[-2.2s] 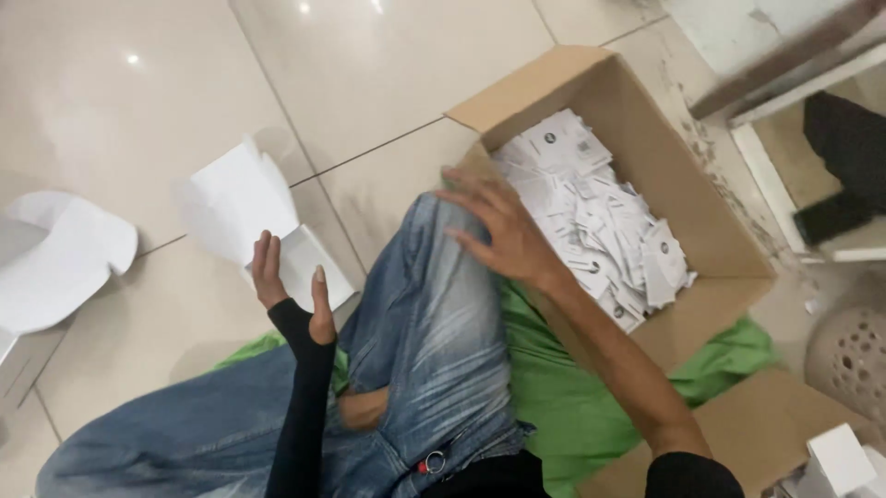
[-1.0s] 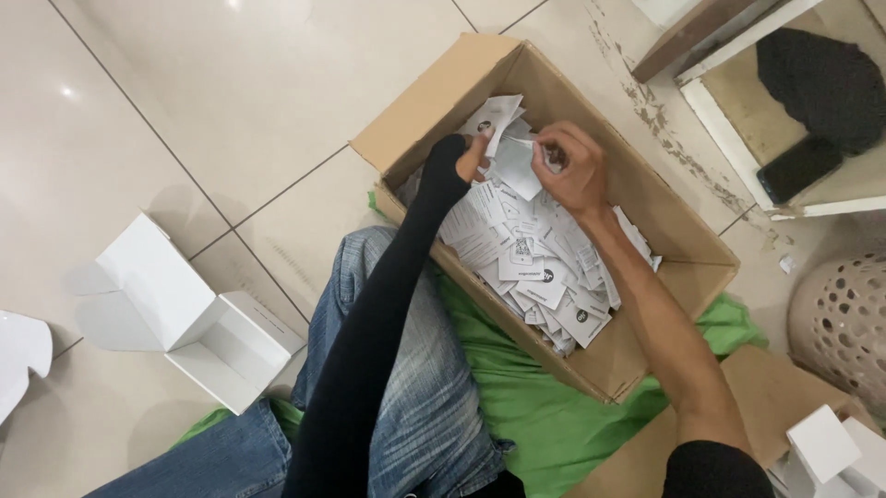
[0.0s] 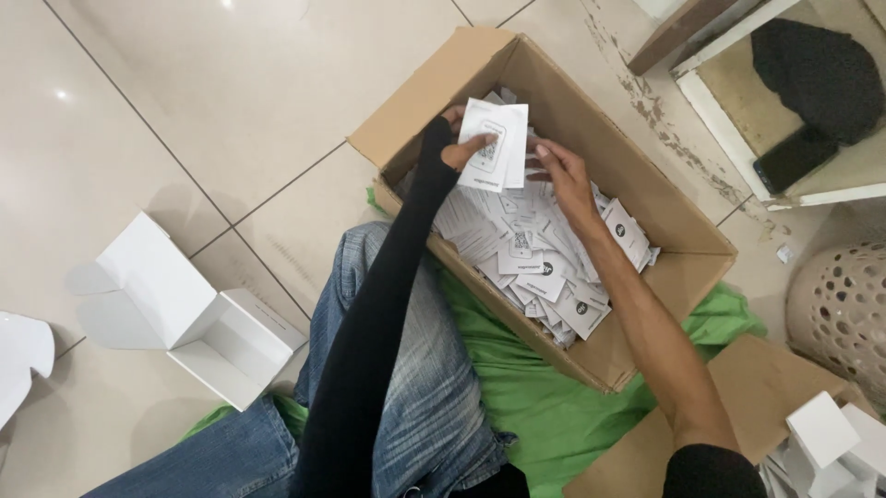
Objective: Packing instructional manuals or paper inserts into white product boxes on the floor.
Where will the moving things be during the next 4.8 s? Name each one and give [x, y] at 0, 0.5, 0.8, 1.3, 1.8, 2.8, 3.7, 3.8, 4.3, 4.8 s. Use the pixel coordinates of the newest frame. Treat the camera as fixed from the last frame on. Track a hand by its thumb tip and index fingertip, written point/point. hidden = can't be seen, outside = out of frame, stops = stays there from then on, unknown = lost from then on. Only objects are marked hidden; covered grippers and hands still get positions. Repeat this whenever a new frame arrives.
bunch of white paper manuals: [493, 144] [479, 165] [408, 224] [280, 314] [264, 314] [264, 334] [264, 334] [264, 334] [264, 334] hidden
folded white cardboard insert with slot: hidden hidden hidden hidden hidden outside outside outside [143, 434] [276, 330]
left hand: [495, 139]/[489, 124] [465, 156]/[475, 143] [389, 224]/[388, 198] [253, 317]/[242, 301] [237, 335]/[193, 330] outside outside outside outside [194, 400]/[151, 379]
right hand: [537, 154]/[525, 146] [539, 157]/[541, 140] [423, 210]/[421, 167] [266, 284]/[253, 260] [230, 299]/[216, 280] outside outside outside outside [243, 345]/[213, 332]

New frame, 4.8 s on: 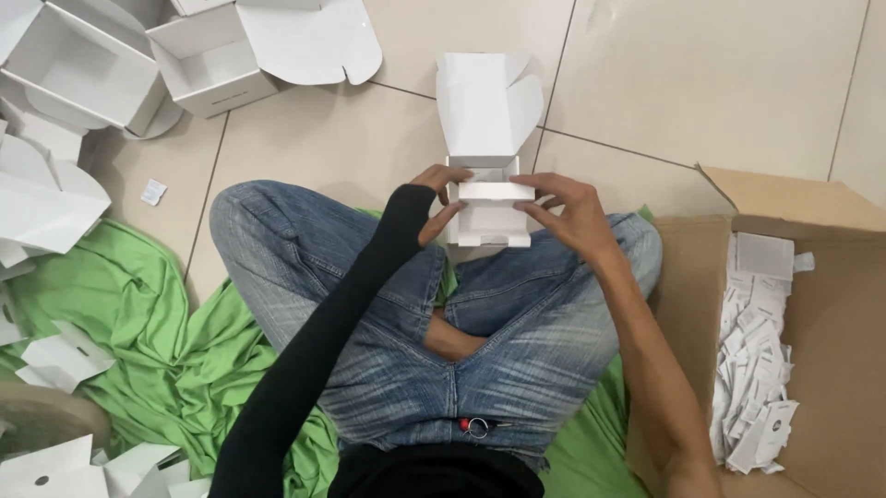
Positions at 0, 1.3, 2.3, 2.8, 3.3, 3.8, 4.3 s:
folded white cardboard insert with slot: [490, 210] [498, 183] [498, 183] [498, 183] hidden hidden hidden
white cardboard tray insert with round holes: hidden hidden [104, 412] [431, 264] [517, 193] [510, 181] [503, 184]
left hand: [464, 206]/[460, 163] [134, 381]/[119, 365] [112, 435]/[129, 392] [329, 275]/[288, 207] [473, 219]/[471, 160] [477, 205]/[473, 144] [475, 208]/[471, 146]
right hand: [519, 208]/[515, 178] [199, 310]/[177, 305] [164, 401]/[120, 351] [470, 293]/[465, 211] [549, 215]/[563, 150] [540, 204]/[544, 144] [532, 211]/[536, 148]

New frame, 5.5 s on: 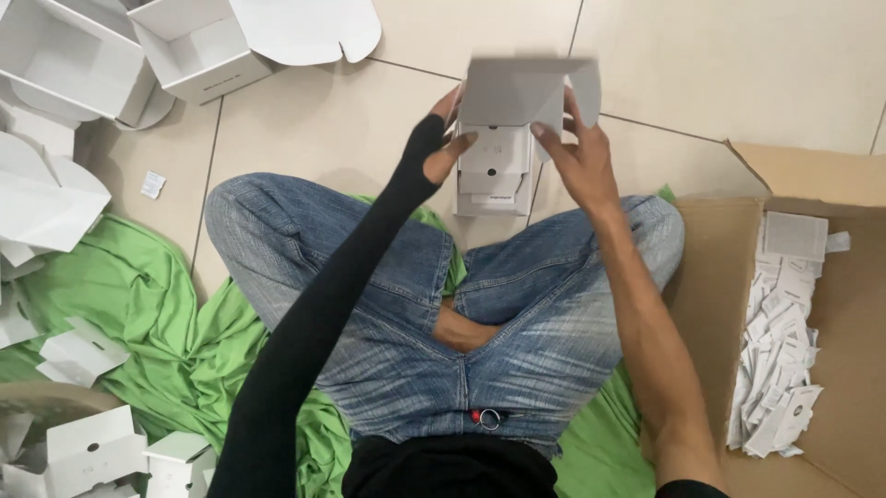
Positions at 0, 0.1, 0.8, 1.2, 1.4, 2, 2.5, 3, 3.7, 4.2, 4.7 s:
white product box with hinged lid: [496, 163] [498, 161] [491, 172] [476, 139] [473, 139] [470, 140] [470, 140] [489, 122] [507, 129] [539, 128] outside
left hand: [475, 133]/[463, 84] [475, 151]/[470, 96] [452, 186]/[433, 109] [472, 130]/[436, 69] [454, 149]/[431, 105] [441, 192]/[428, 163] [445, 194]/[429, 167] [461, 91]/[447, 68] [466, 168]/[471, 121] [498, 195]/[509, 187] [507, 183]/[525, 111]
right hand: [538, 127]/[558, 88] [537, 143]/[552, 107] [523, 200]/[537, 130] [495, 133]/[526, 72] [507, 156]/[528, 114] [494, 192]/[512, 154] [490, 195]/[514, 159] [528, 110]/[545, 84] [531, 180]/[539, 146] [508, 215]/[508, 193] [519, 183]/[531, 140]

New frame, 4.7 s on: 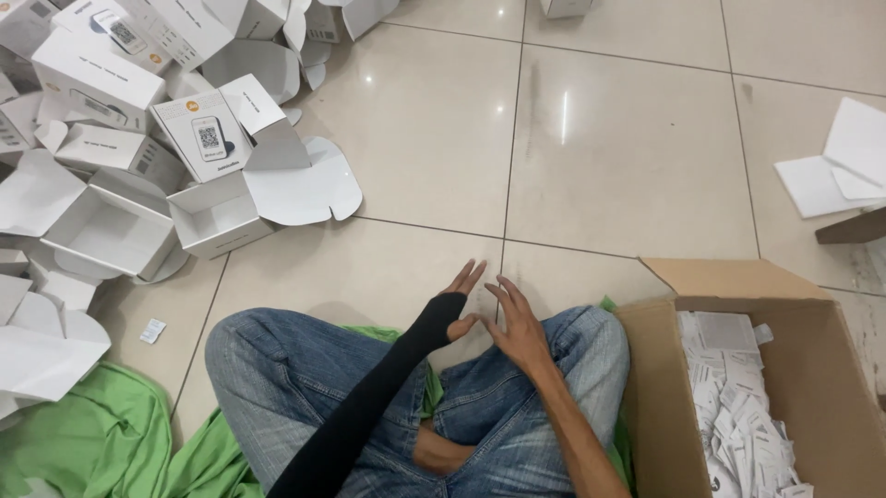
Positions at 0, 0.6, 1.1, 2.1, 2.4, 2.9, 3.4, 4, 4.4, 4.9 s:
white product box with hinged lid: [111, 232] [111, 232] [129, 261] [404, 296] [460, 313] [432, 315] stops
bunch of white paper manuals: hidden hidden hidden hidden hidden hidden hidden [795, 331] [720, 349] [705, 363]
left hand: [474, 320]/[480, 263] [241, 354]/[214, 304] [138, 301]/[94, 292] [363, 304]/[358, 273] [436, 324]/[430, 299] [610, 325]/[636, 294] [740, 352]/[798, 320] [778, 329]/[770, 324] [710, 344]/[719, 326] [690, 355]/[691, 339]
right hand: [485, 320]/[489, 284] [353, 311]/[348, 284] [138, 324]/[112, 291] [432, 303]/[446, 249] [491, 331]/[497, 300] [774, 375]/[769, 356] [759, 359]/[753, 345] [754, 391]/[774, 367] [768, 404]/[772, 398] [734, 392]/[730, 377]

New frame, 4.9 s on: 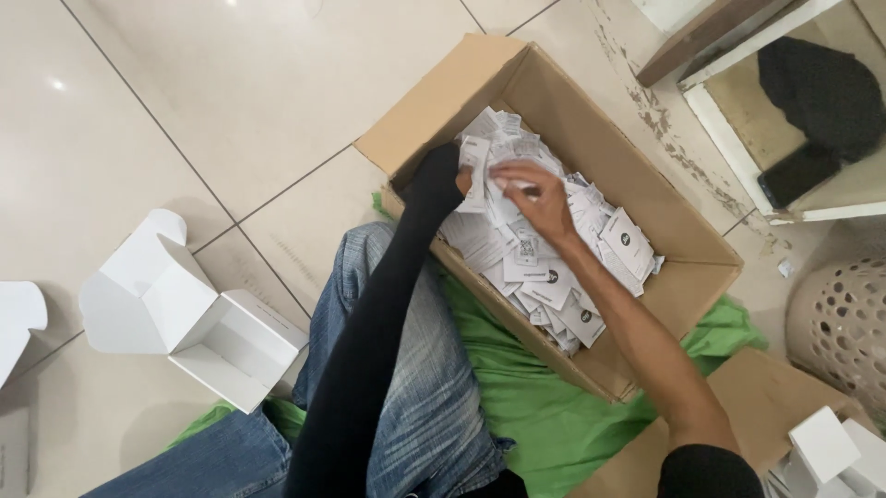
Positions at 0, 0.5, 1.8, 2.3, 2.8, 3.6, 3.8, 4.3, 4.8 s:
bunch of white paper manuals: [475, 173] [453, 164] [315, 327] [272, 318] [258, 330] [258, 330] [258, 330] hidden hidden
folded white cardboard insert with slot: outside outside outside outside outside outside outside outside [221, 361]
left hand: [467, 171]/[460, 155] [448, 155]/[459, 141] [302, 332]/[298, 310] [260, 308]/[256, 301] outside outside outside outside [186, 375]/[167, 360]
right hand: [498, 186]/[490, 175] [534, 164]/[523, 146] [292, 313]/[277, 306] [262, 330]/[244, 313] outside outside outside outside [218, 339]/[197, 323]

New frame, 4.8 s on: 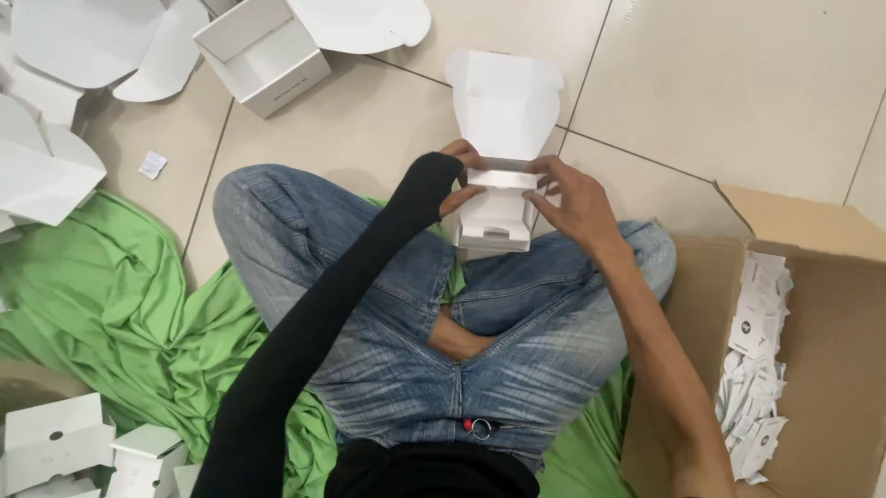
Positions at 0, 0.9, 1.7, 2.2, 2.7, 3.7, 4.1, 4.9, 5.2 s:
white product box with hinged lid: [498, 187] [498, 187] [498, 187] [498, 187] [498, 187] [498, 187] [498, 187] [517, 205] [517, 206]
folded white cardboard insert with slot: [497, 208] [505, 191] [505, 191] [505, 191] [505, 191] hidden hidden hidden hidden
white cardboard tray insert with round holes: [58, 440] [58, 440] [50, 445] [217, 350] [436, 263] [527, 211] [521, 194] stops
left hand: [487, 193]/[488, 170] [288, 244]/[280, 219] outside [43, 467]/outside [348, 340]/[313, 276] [492, 219]/[500, 156] [496, 212]/[502, 148] [499, 219]/[496, 148] [492, 222]/[488, 146]
right hand: [525, 197]/[529, 171] [353, 203]/[340, 195] [118, 450]/[90, 391] [194, 351]/[196, 342] [453, 290]/[443, 304] [583, 247]/[588, 182] [563, 228]/[571, 168] [526, 233]/[577, 149] [529, 232]/[578, 153]

